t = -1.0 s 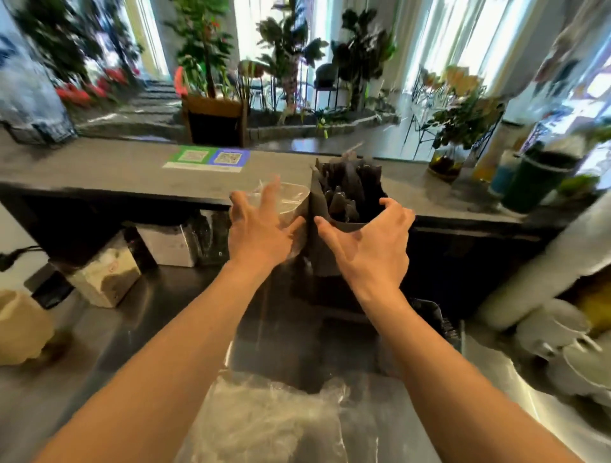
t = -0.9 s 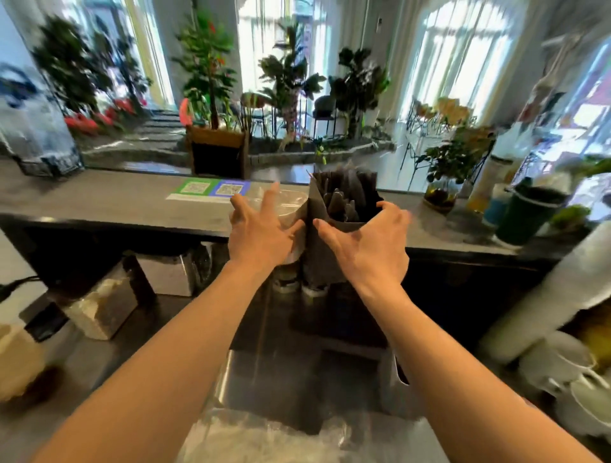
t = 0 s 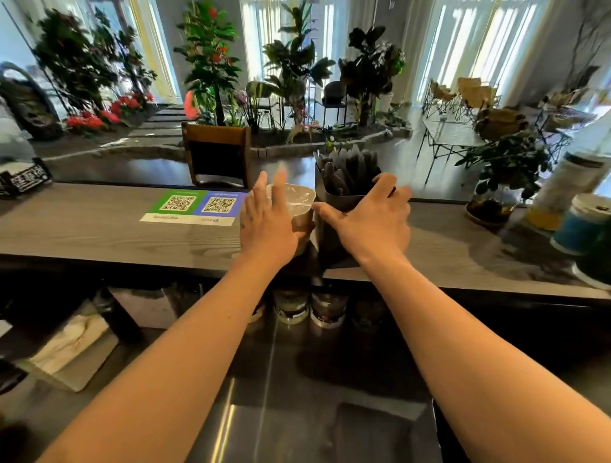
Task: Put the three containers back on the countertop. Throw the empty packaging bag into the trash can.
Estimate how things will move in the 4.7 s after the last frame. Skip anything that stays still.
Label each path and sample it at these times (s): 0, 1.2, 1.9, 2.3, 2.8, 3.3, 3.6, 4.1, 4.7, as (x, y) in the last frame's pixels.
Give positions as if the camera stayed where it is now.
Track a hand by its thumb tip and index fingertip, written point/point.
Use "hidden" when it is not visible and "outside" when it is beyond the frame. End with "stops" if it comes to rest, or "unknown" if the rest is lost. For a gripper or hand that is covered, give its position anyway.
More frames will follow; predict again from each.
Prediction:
small white container: (294, 218) (282, 221) stops
dark gray container of wrapped utensils: (344, 202) (349, 214) stops
light gray container of black straws: (429, 439) (453, 457) (462, 381) (450, 254) (425, 218) (427, 211) stops
left hand: (300, 227)/(280, 169) (447, 450)/(409, 416) (511, 416)/(455, 356) (475, 271)/(436, 211) (421, 219)/(409, 187) (473, 315)/(452, 268) outside/(411, 445) outside outside
right hand: (316, 201)/(377, 182) outside/(494, 437) (546, 392)/(539, 371) (551, 211)/(544, 218) (481, 167)/(475, 185) (479, 272)/(477, 276) (397, 455)/(399, 455) outside outside

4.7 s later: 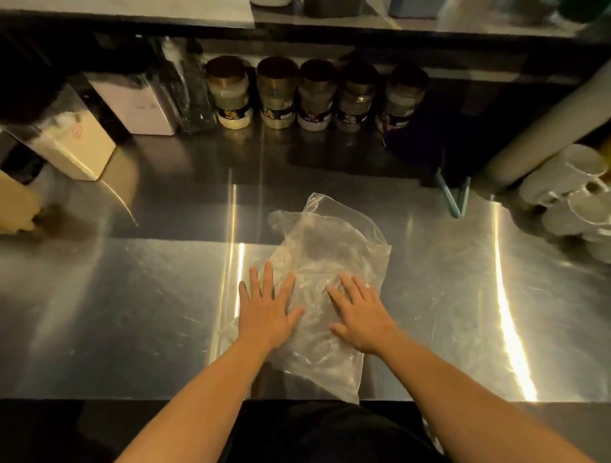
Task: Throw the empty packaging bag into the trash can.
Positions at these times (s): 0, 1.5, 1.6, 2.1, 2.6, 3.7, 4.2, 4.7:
clear plastic packaging bag: (315, 291) outside outside (423, 24) outside (401, 199) (582, 451) outside
left hand: (301, 303)/(289, 269) outside outside outside outside (390, 195)/(399, 171) outside outside
right hand: (327, 322)/(328, 283) outside outside outside outside (401, 214)/(400, 204) (569, 459)/(558, 429) outside

